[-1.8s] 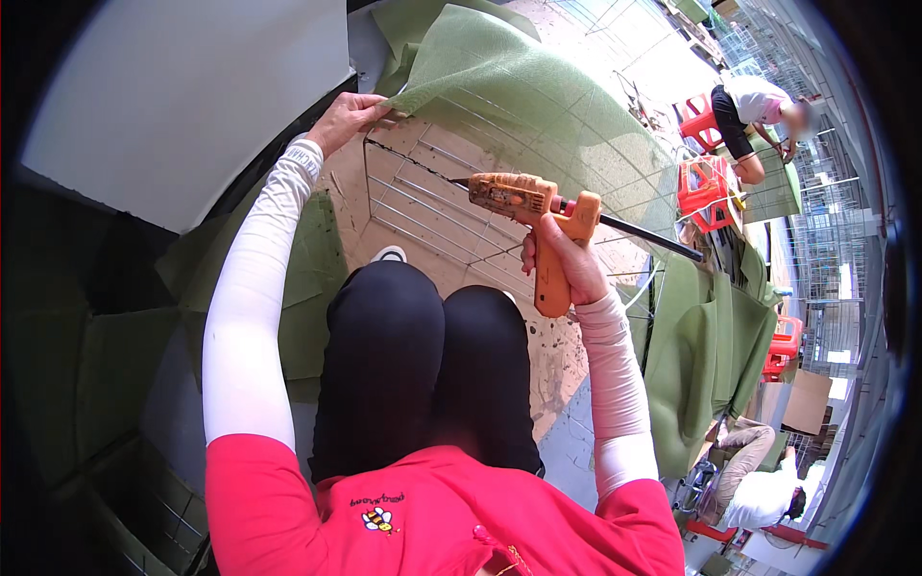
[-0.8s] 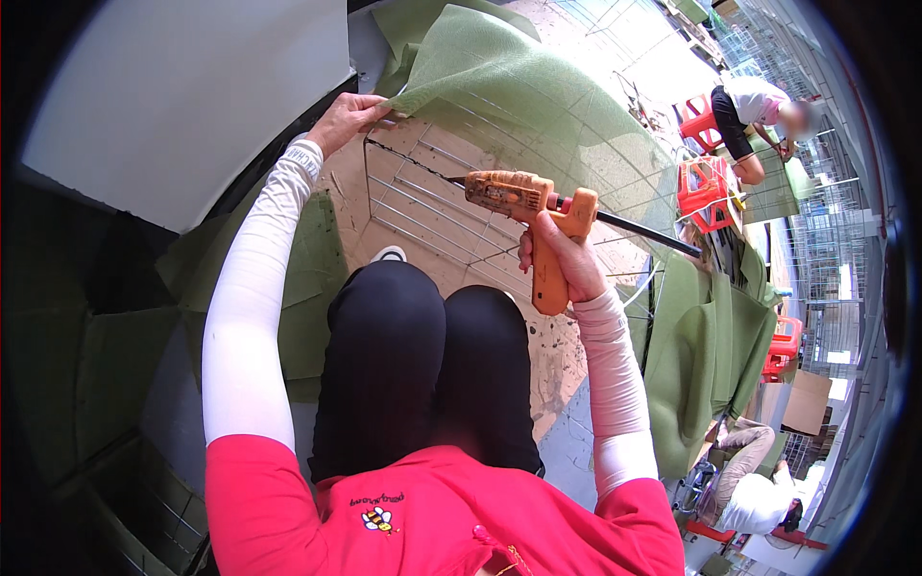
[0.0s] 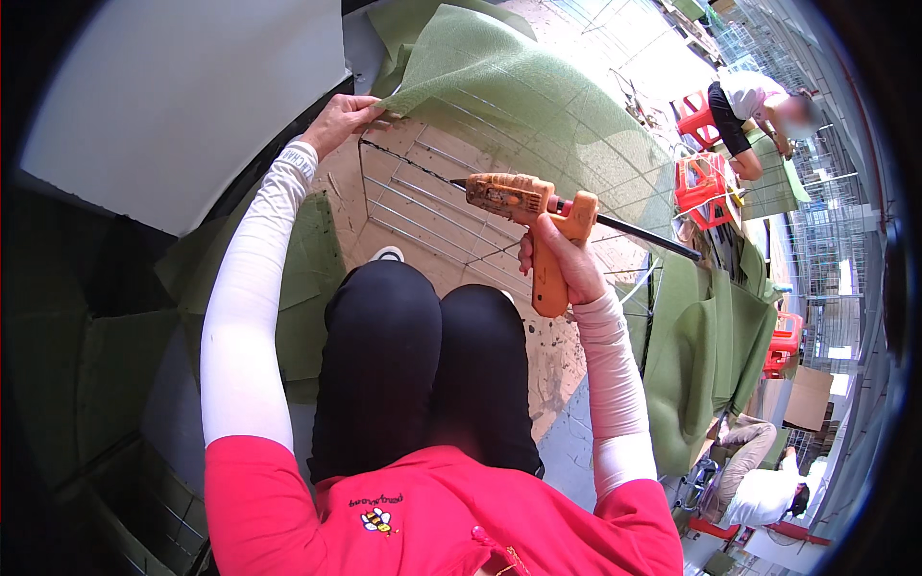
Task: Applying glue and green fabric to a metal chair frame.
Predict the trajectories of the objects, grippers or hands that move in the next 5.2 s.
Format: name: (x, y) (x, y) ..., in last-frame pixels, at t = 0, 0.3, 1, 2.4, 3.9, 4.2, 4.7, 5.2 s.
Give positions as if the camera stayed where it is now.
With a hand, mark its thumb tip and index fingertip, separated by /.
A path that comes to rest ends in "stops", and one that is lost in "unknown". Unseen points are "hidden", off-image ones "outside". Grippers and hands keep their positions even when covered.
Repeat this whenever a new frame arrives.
green mesh fabric sheet: (536, 108) (535, 108) (533, 109) (534, 109) (566, 119) (576, 120) (577, 119) (573, 113)
left hand: (385, 101)/(394, 108) (385, 102)/(394, 107) (384, 102)/(393, 107) (383, 104)/(392, 109) (399, 113)/(409, 120) (407, 113)/(416, 121) (409, 114)/(418, 121) (401, 111)/(411, 117)

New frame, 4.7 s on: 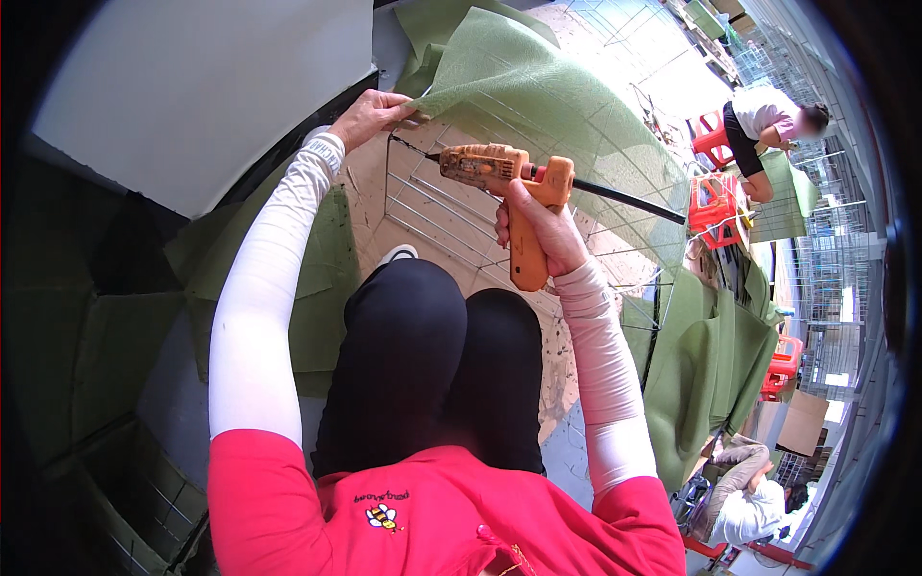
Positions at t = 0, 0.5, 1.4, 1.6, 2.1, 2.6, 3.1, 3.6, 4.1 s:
green mesh fabric sheet: (560, 112) (556, 107) (568, 111) (575, 114) (586, 120) stops

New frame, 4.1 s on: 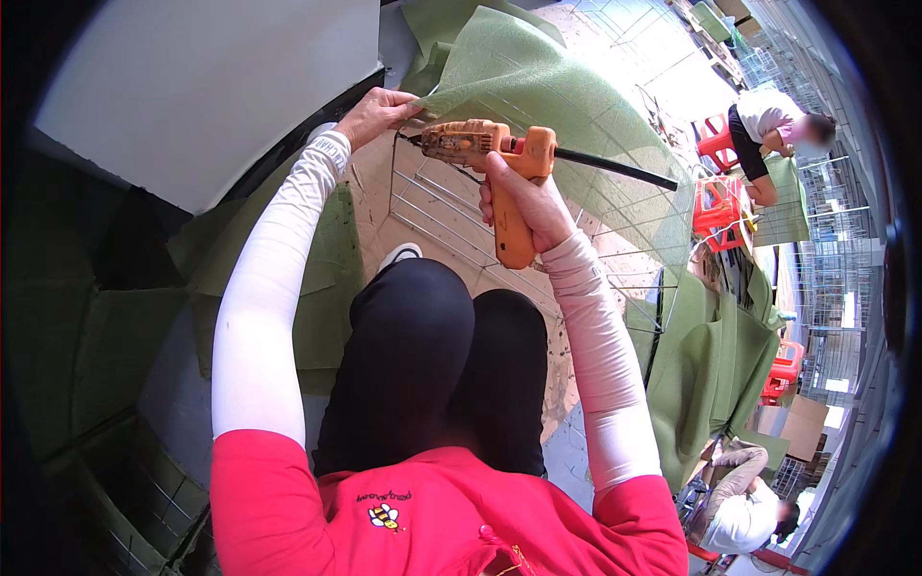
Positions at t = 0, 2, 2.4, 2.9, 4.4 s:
orange hot glue gun: (498, 158) (542, 369) stops
green mesh fabric sheet: (569, 111) (551, 124) (558, 105) (583, 119) (528, 140)
left hand: (422, 101)/(430, 107) (375, 56)/(385, 48) (414, 21)/(421, 19) (403, 57)/(415, 51) (375, 121)/(370, 98)
right hand: (490, 157)/(485, 161) (608, 223)/(587, 231) (641, 219)/(636, 221) (657, 280)/(657, 278) (640, 293)/(643, 293)

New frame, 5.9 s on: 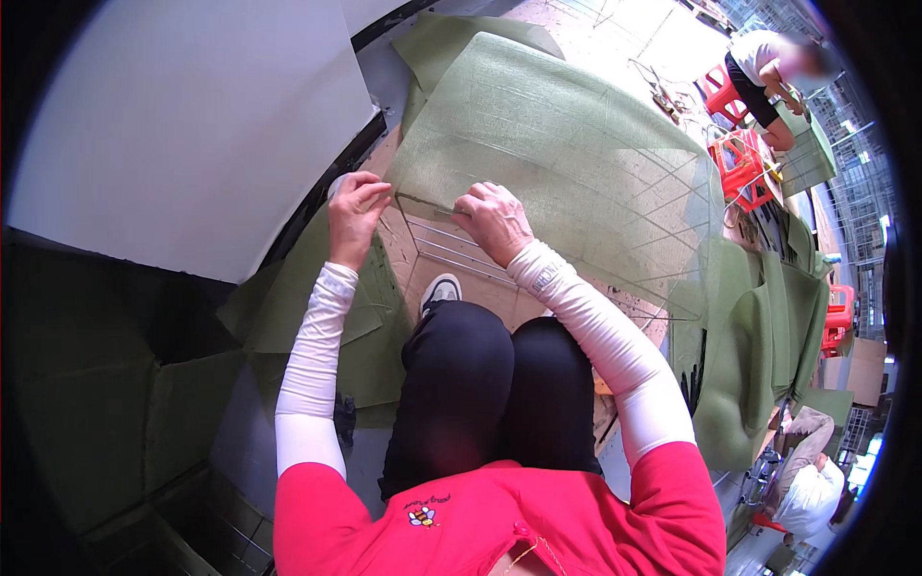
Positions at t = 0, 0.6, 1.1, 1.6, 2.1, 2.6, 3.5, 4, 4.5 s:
left hand: (388, 197)/(389, 182) (424, 203)/(426, 201) (425, 200)/(426, 199) (425, 198)/(424, 200) (427, 200)/(427, 202) (410, 206)/(416, 189) (406, 203)/(411, 193) stops
right hand: (454, 220)/(463, 213) (457, 216)/(462, 213) (457, 212)/(461, 211) (455, 211)/(458, 210) (439, 215)/(450, 205) (444, 208)/(449, 209) (443, 208)/(448, 209) (403, 239)/(426, 179) (434, 222)/(454, 175)

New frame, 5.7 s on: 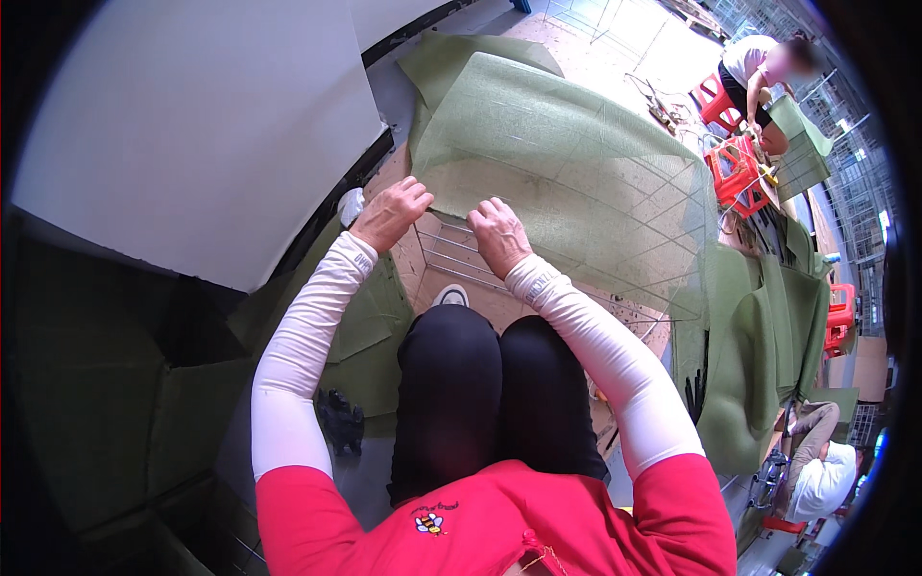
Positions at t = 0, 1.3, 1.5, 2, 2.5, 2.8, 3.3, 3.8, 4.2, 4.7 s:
left hand: (417, 208)/(431, 193) (415, 199)/(412, 176) (401, 188)/(395, 173) (418, 181)/(414, 167) (402, 184)/(397, 177) (472, 228)/(477, 217) (441, 203)/(438, 190) (419, 175)/(418, 177) (428, 162)/(422, 163) (441, 133)/(438, 135)
right hand: (476, 229)/(476, 227) (473, 227)/(473, 226) (473, 227)/(474, 227) (472, 227)/(478, 224) (518, 233)/(522, 219) (531, 246)/(535, 237) (525, 244)/(533, 244) (530, 246)/(537, 244) unknown

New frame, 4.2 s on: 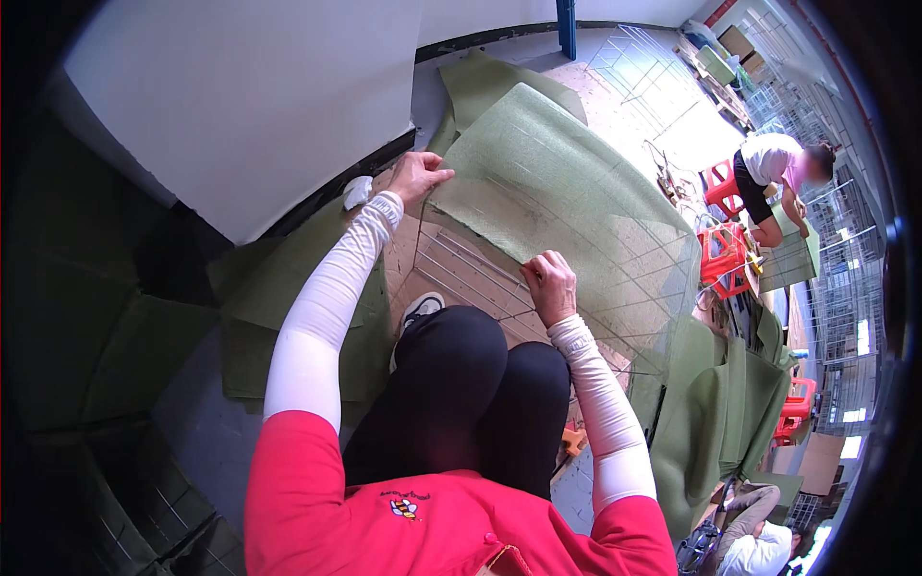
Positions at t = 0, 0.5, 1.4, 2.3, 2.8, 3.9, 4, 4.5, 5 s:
orange hot glue gun: (573, 439) (573, 439) (573, 439) (573, 439) (573, 439) (565, 434) (566, 433) (578, 432) (666, 482)
green mesh fabric sheet: (569, 210) (567, 204) (574, 214) (611, 236) (621, 254) (599, 254) (599, 253) (604, 248) (592, 233)
left hand: (449, 170)/(443, 169) (468, 146)/(464, 147) (470, 216)/(473, 205) (489, 249)/(490, 245) (487, 244)/(486, 242) (486, 250)/(500, 239) (487, 252)/(501, 240) (490, 263)/(506, 247) (503, 277)/(517, 253)

